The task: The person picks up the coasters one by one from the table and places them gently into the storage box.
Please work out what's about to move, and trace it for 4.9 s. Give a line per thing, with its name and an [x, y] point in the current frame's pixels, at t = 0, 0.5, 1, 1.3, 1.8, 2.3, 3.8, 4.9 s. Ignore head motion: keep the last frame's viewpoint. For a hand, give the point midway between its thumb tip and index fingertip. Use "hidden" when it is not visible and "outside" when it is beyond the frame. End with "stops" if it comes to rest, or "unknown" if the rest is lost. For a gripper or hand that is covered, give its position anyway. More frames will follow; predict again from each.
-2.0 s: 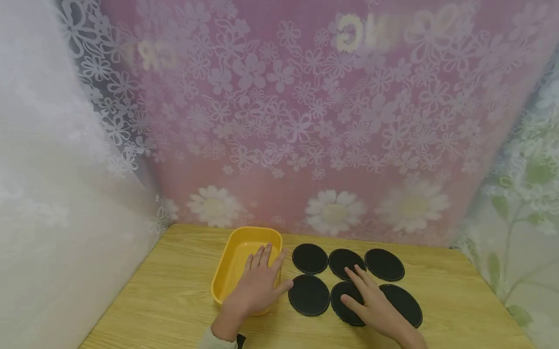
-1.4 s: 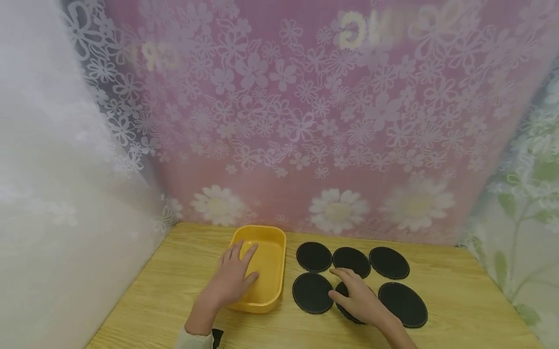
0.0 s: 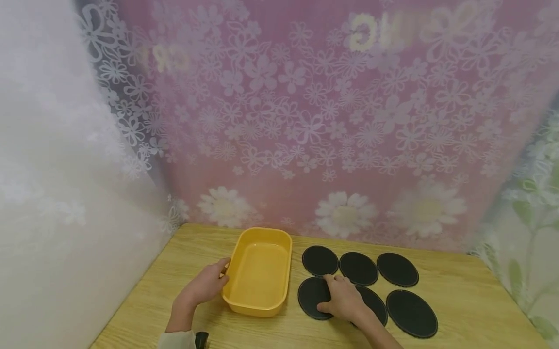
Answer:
round black coaster: [316, 298] [316, 297] [319, 298] [319, 298] [316, 280] [297, 270] [256, 266] [257, 272]
right hand: [325, 291] [325, 287] [329, 288] [332, 283] [335, 271] [317, 262] [272, 258] [273, 266]

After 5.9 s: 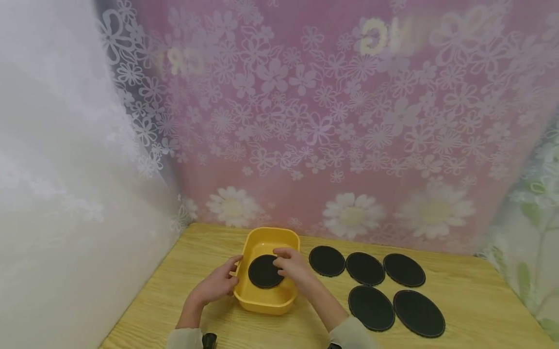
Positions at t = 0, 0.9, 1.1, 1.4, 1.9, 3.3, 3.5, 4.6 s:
round black coaster: [371, 308] [371, 308] [371, 308] [371, 309] [371, 307] [374, 307] [375, 308] [347, 276]
right hand: [279, 256] [377, 283] [381, 286] [379, 293] [379, 297] [383, 296] [386, 299] [367, 268]

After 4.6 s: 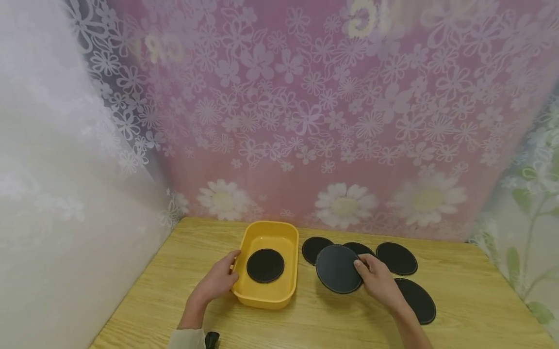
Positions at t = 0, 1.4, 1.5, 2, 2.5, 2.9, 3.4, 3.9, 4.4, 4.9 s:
round black coaster: [339, 269] [263, 257] [263, 258] [264, 260] [264, 262] stops
right hand: [358, 260] [279, 247] [278, 246] [279, 249] [281, 251] [280, 253] [280, 251] [287, 246] [329, 253] [377, 257]

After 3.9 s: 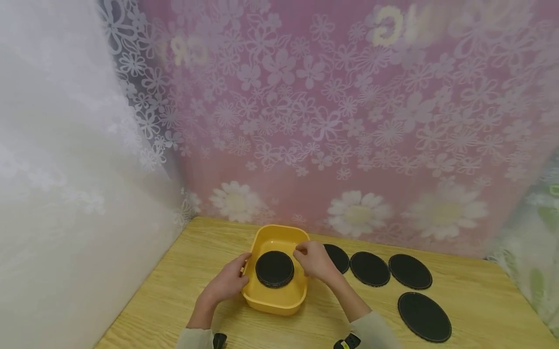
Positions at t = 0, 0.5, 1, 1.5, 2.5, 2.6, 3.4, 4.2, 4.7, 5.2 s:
round black coaster: [425, 317] [425, 317] [425, 317] [425, 317] [426, 317] [426, 317] [426, 316] [426, 316] [420, 314] [402, 298]
right hand: [299, 251] [342, 261] [392, 268] [423, 279] [438, 306] [439, 308] [436, 312] [436, 313] [442, 302] [423, 292]

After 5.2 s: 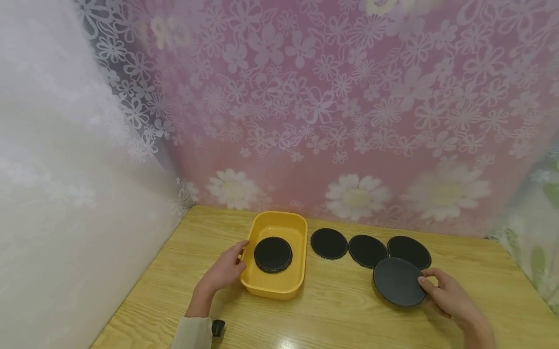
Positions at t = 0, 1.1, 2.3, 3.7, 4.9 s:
round black coaster: [399, 282] [318, 249] [271, 248] [271, 252] [272, 253]
right hand: [421, 276] [339, 241] [289, 242] [289, 248] [325, 230]

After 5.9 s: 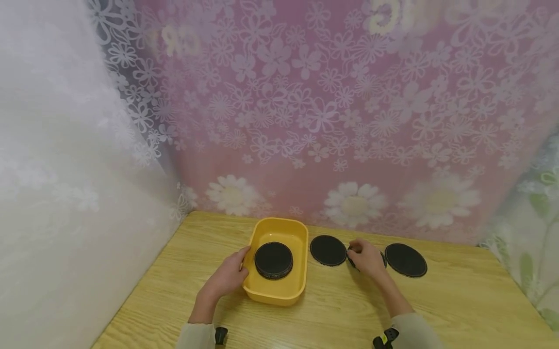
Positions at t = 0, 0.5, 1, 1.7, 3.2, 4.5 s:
round black coaster: [328, 250] [327, 251] [326, 250] [334, 251] [301, 251] [273, 255]
right hand: [354, 248] [336, 242] [337, 241] [345, 240] [320, 240] [288, 240]

